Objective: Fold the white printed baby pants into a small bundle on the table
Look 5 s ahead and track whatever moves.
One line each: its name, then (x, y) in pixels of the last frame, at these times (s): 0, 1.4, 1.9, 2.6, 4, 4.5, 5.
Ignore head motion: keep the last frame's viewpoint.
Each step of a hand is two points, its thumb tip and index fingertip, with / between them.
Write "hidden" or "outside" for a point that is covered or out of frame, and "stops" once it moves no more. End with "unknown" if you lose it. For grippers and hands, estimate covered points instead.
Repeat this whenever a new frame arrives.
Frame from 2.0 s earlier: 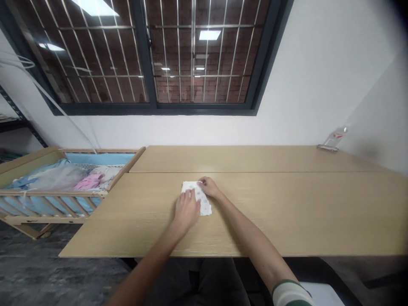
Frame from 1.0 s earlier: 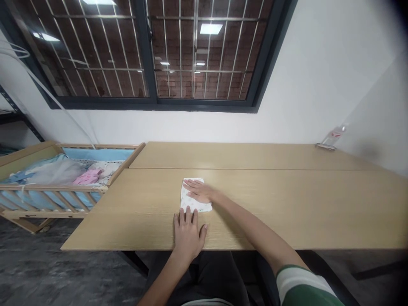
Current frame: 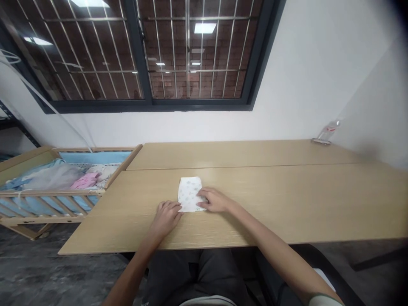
white printed baby pants: (191, 195) (192, 193) (191, 189) (189, 193) (186, 202) stops
left hand: (181, 211)/(183, 209) (180, 191)/(179, 193) (193, 191)/(188, 181) (192, 196)/(184, 184) (178, 206)/(176, 203) (193, 222)/(187, 206) (196, 224)/(189, 210)
right hand: (198, 203)/(195, 197) (201, 187)/(202, 186) (190, 196)/(187, 183) (193, 193)/(193, 182) (188, 187)/(192, 182) (181, 199)/(174, 192) (183, 207)/(176, 199)

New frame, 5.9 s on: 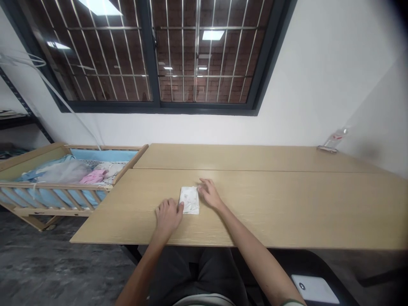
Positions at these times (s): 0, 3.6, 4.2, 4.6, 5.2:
white printed baby pants: hidden (119, 292) (101, 291) (130, 252) (188, 205)
right hand: (200, 186)/(199, 178) outside/(111, 300) (134, 277)/(132, 266) (161, 227)/(162, 223) (209, 170)/(207, 169)

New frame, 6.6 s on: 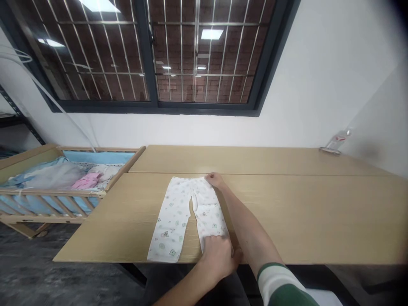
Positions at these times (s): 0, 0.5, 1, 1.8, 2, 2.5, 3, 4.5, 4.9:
white printed baby pants: (191, 212) (187, 213) (174, 218) (170, 219) (169, 221) (174, 211) (172, 216) (185, 217) (189, 216)
left hand: (241, 251)/(229, 250) (218, 236)/(213, 247) (170, 244)/(165, 265) (158, 267)/(165, 251) (154, 264)/(170, 256) (166, 256)/(176, 250) (166, 260)/(176, 253) (171, 264)/(179, 257) (174, 253)/(182, 245)
right hand: (206, 177)/(207, 179) (202, 174)/(205, 173) (182, 171)/(185, 167) (174, 172)/(173, 172) (172, 180)/(170, 179) (158, 245)/(146, 233) (169, 206)/(163, 195) (196, 264)/(186, 257) (205, 243)/(197, 243)

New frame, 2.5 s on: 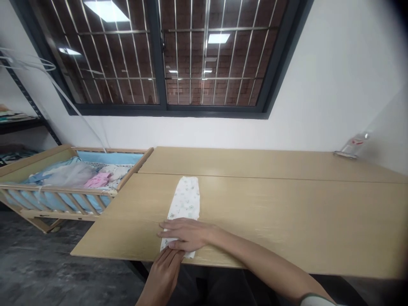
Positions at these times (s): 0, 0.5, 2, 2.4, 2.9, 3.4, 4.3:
white printed baby pants: (184, 212) (182, 217) (195, 219) (200, 218) (199, 203) (201, 200) (199, 204)
left hand: (176, 257)/(186, 252) (176, 262)/(187, 255) (181, 266)/(190, 259) (186, 254)/(194, 247) (193, 181)/(193, 185) (201, 204)/(197, 196) (204, 233)/(200, 216)
right hand: (170, 246)/(157, 234) (178, 207)/(172, 196) (207, 267)/(196, 259) (218, 245)/(209, 245) (206, 184)/(203, 184) (205, 182)/(203, 176) (191, 196)/(186, 188)

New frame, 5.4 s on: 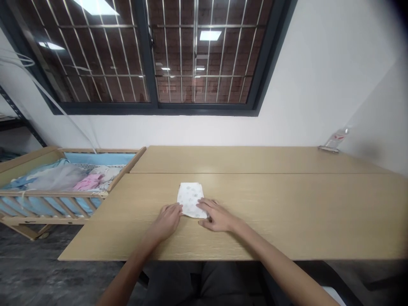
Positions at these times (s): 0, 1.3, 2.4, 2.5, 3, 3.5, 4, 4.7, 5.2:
white printed baby pants: (191, 200) (194, 191) (193, 193) (193, 194) (192, 192) (195, 198) stops
left hand: (179, 212)/(184, 212) (197, 195)/(192, 180) (192, 205)/(188, 188) (190, 203)/(188, 188) (183, 191)/(182, 186) (186, 202)/(189, 196) (193, 203)/(191, 197) (205, 220)/(199, 207) (204, 219)/(198, 206)
right hand: (201, 221)/(196, 205) (189, 200)/(186, 185) (198, 201)/(196, 186) (200, 202)/(196, 186) (201, 189)/(203, 182) (200, 187)/(204, 184) (202, 185)/(203, 181) (189, 206)/(182, 197) (191, 187)/(190, 180)

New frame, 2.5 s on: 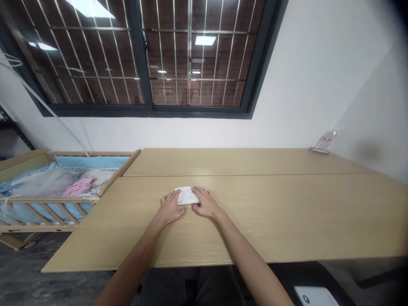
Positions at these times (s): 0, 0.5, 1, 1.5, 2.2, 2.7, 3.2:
left hand: (184, 206)/(182, 190) (176, 194)/(176, 189) (180, 205)/(183, 199) (186, 206)/(185, 200) (198, 223)/(193, 210) (198, 222)/(192, 209) (182, 198)/(174, 201)
right hand: (194, 204)/(191, 188) (195, 191)/(198, 184) (194, 189)/(199, 186) (196, 187)/(197, 184) (182, 209)/(176, 200) (185, 190)/(184, 182) (192, 188)/(193, 186)

